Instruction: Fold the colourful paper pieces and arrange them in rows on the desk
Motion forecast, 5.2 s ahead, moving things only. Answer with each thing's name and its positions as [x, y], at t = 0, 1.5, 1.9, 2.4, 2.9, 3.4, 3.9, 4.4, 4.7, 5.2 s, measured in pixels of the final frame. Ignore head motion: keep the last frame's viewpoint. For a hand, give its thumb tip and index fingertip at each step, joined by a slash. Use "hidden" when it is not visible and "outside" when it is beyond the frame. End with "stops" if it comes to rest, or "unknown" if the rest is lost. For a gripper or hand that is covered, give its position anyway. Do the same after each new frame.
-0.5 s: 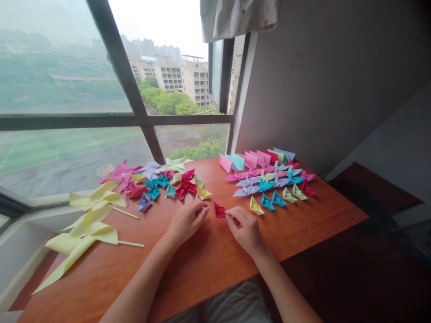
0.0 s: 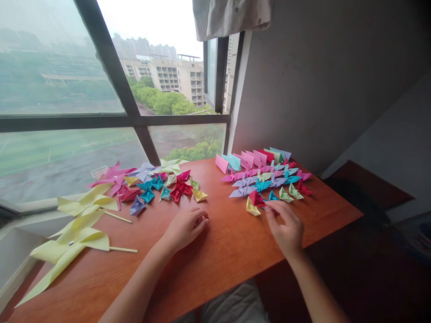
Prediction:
red paper boat: [257, 199] [311, 187] stops
yellow paper boat: [199, 195] [199, 195] [199, 195] [199, 195] [199, 195] [197, 206] [197, 213] [198, 208] [208, 205] [276, 192]
left hand: [205, 221]/[207, 223] [206, 219]/[207, 222] [205, 220]/[208, 222] [191, 207]/[195, 207] [187, 207]/[190, 207] [187, 208]/[189, 202] [188, 212]/[192, 213] [188, 208]/[194, 208] [190, 207]/[196, 203] [205, 218]/[208, 217]
right hand: [260, 212]/[256, 208] [319, 191]/[316, 188] [319, 191]/[319, 186] [288, 193]/[285, 186] [210, 201]/[206, 195] [208, 204]/[204, 205] [210, 207]/[205, 206] [209, 208]/[205, 208] [219, 205]/[215, 206] unknown

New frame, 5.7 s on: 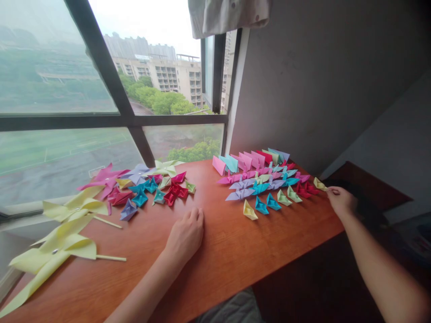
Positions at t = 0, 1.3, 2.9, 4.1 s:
left hand: [198, 224]/[203, 214] [198, 225]/[207, 214] [194, 217]/[202, 208] [156, 202]/[160, 201]
right hand: [329, 189]/[328, 192] [325, 192]/[324, 187] [286, 193]/[286, 184] [202, 212]/[199, 205]

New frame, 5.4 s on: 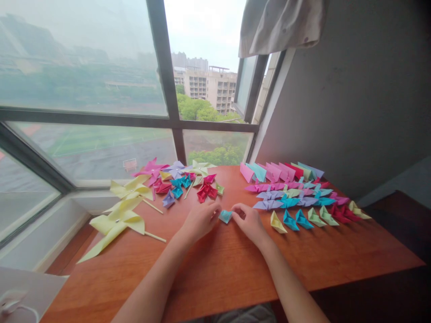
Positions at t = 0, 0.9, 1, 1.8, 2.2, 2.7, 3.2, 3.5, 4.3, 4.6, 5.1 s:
light blue paper boat: [226, 216] [283, 244] [294, 246] [292, 235] stops
red paper boat: [203, 194] [203, 194] [203, 194] [203, 194] [203, 194] [203, 194] [200, 189] [227, 207] [247, 240] [262, 233] [310, 235]
left hand: [216, 214]/[219, 215] [222, 219]/[226, 216] [223, 218]/[226, 217] [224, 218]/[227, 218] [224, 219]/[227, 219] [204, 200]/[201, 198] [193, 194]/[196, 193] [214, 206]/[219, 207] [234, 231]/[240, 233] [231, 224]/[238, 222] [230, 224]/[236, 224]
right hand: [234, 214]/[231, 213] [297, 260]/[295, 259] [307, 261]/[307, 260] [300, 243]/[300, 242] [303, 244]/[303, 238] [287, 247]/[283, 239] [264, 246]/[259, 237] [265, 243]/[260, 235] [261, 246]/[256, 245] [278, 246]/[274, 242] [322, 246]/[322, 243]

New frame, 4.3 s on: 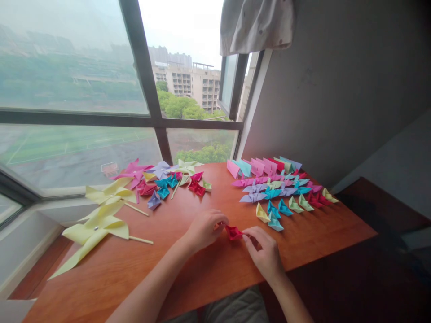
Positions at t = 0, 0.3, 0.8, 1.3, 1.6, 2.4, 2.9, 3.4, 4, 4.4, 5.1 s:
red paper boat: [234, 233] [248, 225] [290, 222] [287, 221] stops
left hand: [221, 226]/[228, 227] [218, 219]/[225, 217] [218, 220]/[224, 220] [218, 221]/[224, 221] [219, 221]/[224, 220] [220, 221]/[224, 221] [219, 221]/[224, 221] [219, 220]/[224, 221] [218, 221]/[224, 222] [219, 221]/[223, 222] [200, 200]/[203, 194]
right hand: [247, 236]/[243, 237] [262, 235]/[259, 232] [300, 230]/[300, 228] [296, 229]/[295, 226] [296, 229]/[296, 226] [287, 239]/[283, 234] [284, 235]/[280, 231] [300, 229]/[304, 226] [293, 226]/[292, 224] [293, 226]/[291, 223] [259, 227]/[254, 222]

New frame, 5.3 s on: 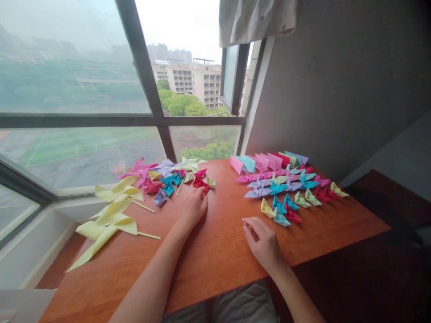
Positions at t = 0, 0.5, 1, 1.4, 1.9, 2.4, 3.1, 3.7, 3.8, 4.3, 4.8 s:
red paper boat: [205, 188] [210, 190] [236, 218] [243, 225] [237, 224] [252, 216] [305, 212] stops
left hand: [206, 197]/[207, 193] [205, 198]/[208, 198] [230, 223]/[231, 227] [236, 229]/[237, 233] [231, 219]/[234, 220] [223, 213]/[229, 210] [224, 214]/[229, 215] [224, 214]/[229, 215] [224, 214]/[229, 216] [215, 207]/[220, 205] [198, 186]/[197, 183]
right hand: [248, 227]/[242, 222] [252, 224]/[246, 221] [253, 222]/[249, 217] [252, 222]/[248, 217] [246, 227]/[243, 227] [265, 226]/[261, 225] [316, 219]/[313, 218] [317, 220]/[315, 214] [316, 219]/[315, 213] [237, 223]/[231, 221] [239, 223]/[233, 222]

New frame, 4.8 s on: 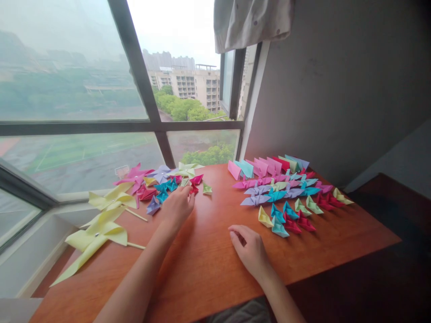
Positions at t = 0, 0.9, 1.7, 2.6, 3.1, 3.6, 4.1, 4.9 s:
red paper boat: [193, 190] [217, 228] [219, 238] [322, 217] [318, 219] stops
left hand: [192, 194]/[192, 191] [205, 230]/[212, 230] [208, 240]/[215, 234] [208, 242]/[213, 241] stops
right hand: [234, 234]/[228, 233] [236, 232]/[231, 225] [230, 238]/[226, 239] [335, 227]/[334, 223] [328, 227]/[327, 224] [326, 226]/[325, 223] [326, 226]/[326, 222] [328, 225]/[327, 220]

